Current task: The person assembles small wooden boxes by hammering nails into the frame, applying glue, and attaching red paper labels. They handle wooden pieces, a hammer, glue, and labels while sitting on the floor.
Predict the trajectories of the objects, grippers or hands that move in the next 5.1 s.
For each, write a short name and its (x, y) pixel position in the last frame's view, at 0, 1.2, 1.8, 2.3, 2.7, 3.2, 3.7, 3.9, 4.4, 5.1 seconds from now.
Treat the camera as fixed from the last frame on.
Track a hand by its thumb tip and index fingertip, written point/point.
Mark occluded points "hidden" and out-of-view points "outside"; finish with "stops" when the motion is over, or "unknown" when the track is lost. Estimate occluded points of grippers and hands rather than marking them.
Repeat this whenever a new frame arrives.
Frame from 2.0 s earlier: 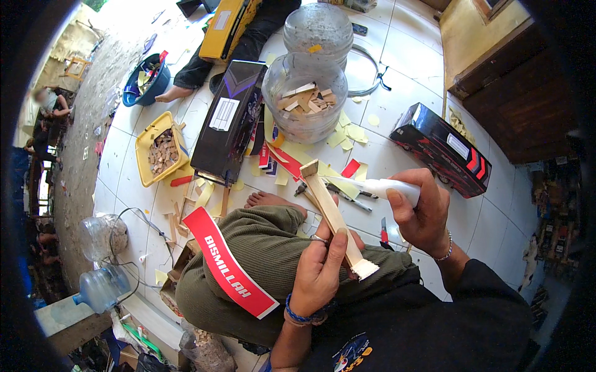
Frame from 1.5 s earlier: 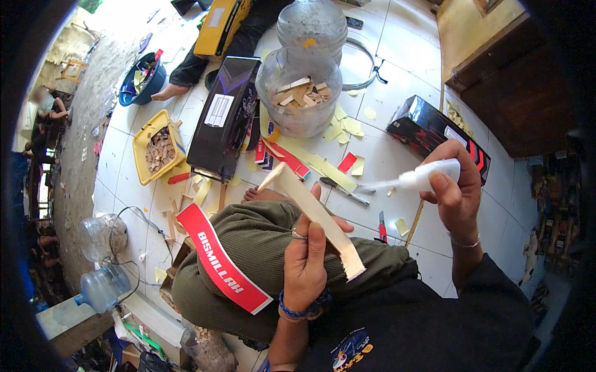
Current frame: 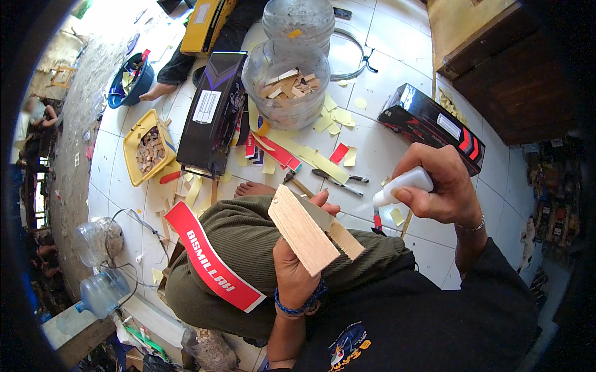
U-shaped wooden frame piece: (312, 228) (291, 217) (294, 211) (319, 262) (165, 305) (157, 278) (206, 263) (206, 258) (201, 243) (208, 251)
red BISMILLAH label: (210, 261) (210, 261) (210, 261) (210, 261) (216, 229) (110, 243) (164, 183) (169, 197) (167, 198) (175, 202)
left hand: (334, 240)/(320, 203) (296, 224)/(293, 201) (304, 220)/(311, 199) (332, 276)/(335, 249) (174, 310)/(167, 284) (171, 278)/(159, 267) (210, 276)/(199, 264) (207, 271)/(195, 265) (212, 261)/(202, 248) (212, 260)/(207, 248)
right hand: (398, 194)/(400, 179) (388, 188)/(396, 184) (389, 203)/(400, 200) (305, 184)/(299, 185) (200, 182)/(209, 180) (173, 236)/(146, 177) (215, 261)/(189, 179) (214, 258)/(194, 183) (218, 250)/(194, 180) (218, 251)/(198, 184)

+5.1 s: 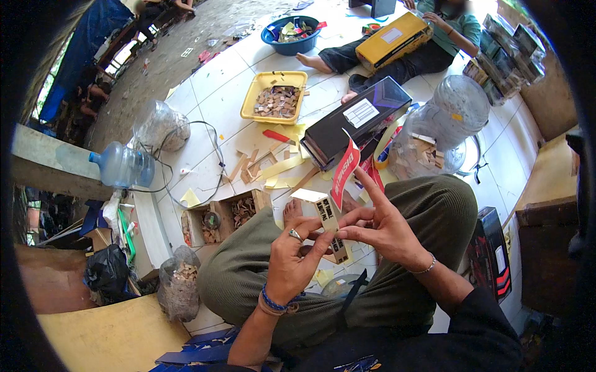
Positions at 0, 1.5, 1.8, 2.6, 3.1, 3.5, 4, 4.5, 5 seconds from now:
U-shaped wooden frame piece: (329, 226) (294, 196) (304, 200) (309, 200) (333, 201) (351, 170) (343, 173) (352, 202) (353, 199)
red BISMILLAH label: (346, 170) (329, 180) (319, 182) (351, 203) (411, 160) (365, 206) (385, 211) (373, 208) (379, 204)
left hand: (330, 235)/(327, 223) (287, 203)/(276, 192) (295, 204)/(282, 193) (315, 208)/(300, 198) (336, 207)/(327, 191) (351, 213)/(348, 195) (351, 206)/(344, 185) (358, 212)/(355, 191) (360, 215)/(359, 190)
right hand: (344, 233)/(357, 171) (375, 188)/(352, 176) (377, 195)/(356, 194) (381, 193)/(381, 178) (413, 174)/(409, 163) (379, 214)/(371, 191) (400, 219)/(393, 215) (383, 199)/(380, 194) (388, 193)/(386, 189)

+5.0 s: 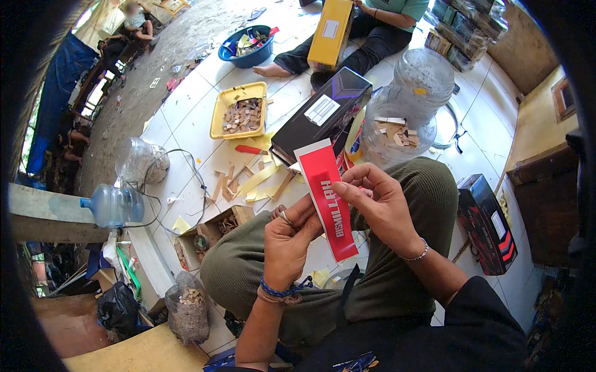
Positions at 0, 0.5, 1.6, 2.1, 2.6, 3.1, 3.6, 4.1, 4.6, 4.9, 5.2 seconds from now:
red BISMILLAH label: (330, 202) (329, 202) (328, 203) (329, 203) (328, 203) (328, 204) (329, 206) (323, 213) (319, 210) (305, 205) (267, 197)
left hand: (321, 214)/(317, 190) (321, 216)/(318, 191) (321, 216)/(318, 194) (322, 217)/(319, 194) (322, 216)/(318, 194) (321, 216)/(317, 194) (317, 215)/(317, 196) (309, 206)/(314, 197) (311, 206)/(313, 197) (296, 199)/(297, 193) (250, 194)/(253, 188)
right hand: (341, 188)/(341, 184) (342, 189)/(339, 185) (341, 189)/(336, 185) (340, 190)/(338, 186) (339, 190)/(338, 186) (338, 191)/(336, 186) (338, 190)/(337, 186) (331, 200)/(330, 195) (330, 201)/(328, 197) (333, 191)/(334, 191) (317, 217)/(322, 213)

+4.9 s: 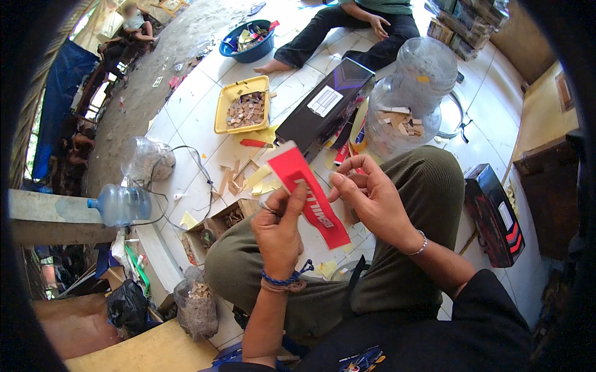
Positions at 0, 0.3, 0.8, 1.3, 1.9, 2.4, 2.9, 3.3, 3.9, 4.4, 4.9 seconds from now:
red BISMILLAH label: (308, 196) (270, 188) (263, 193) (262, 194) (263, 194) (264, 195) (268, 195) (266, 182) (290, 185) (326, 201) (320, 211)
left hand: (299, 190)/(300, 184) (252, 186)/(255, 181) (239, 188)/(243, 184) (237, 188)/(242, 186) (235, 187)/(239, 186) (235, 186)/(240, 185) (242, 185)/(247, 183) (277, 191)/(273, 183) (302, 205)/(294, 190) (324, 219)/(324, 205) (319, 224)/(318, 214)
right hand: (336, 181)/(338, 181) (320, 208)/(326, 203) (320, 210)/(321, 194) (319, 212)/(316, 204) (321, 216)/(318, 208) (320, 220)/(313, 205) (320, 225)/(310, 209) (319, 222)/(311, 208) (332, 183)/(323, 185) (344, 166)/(339, 161) (335, 177)/(331, 173)

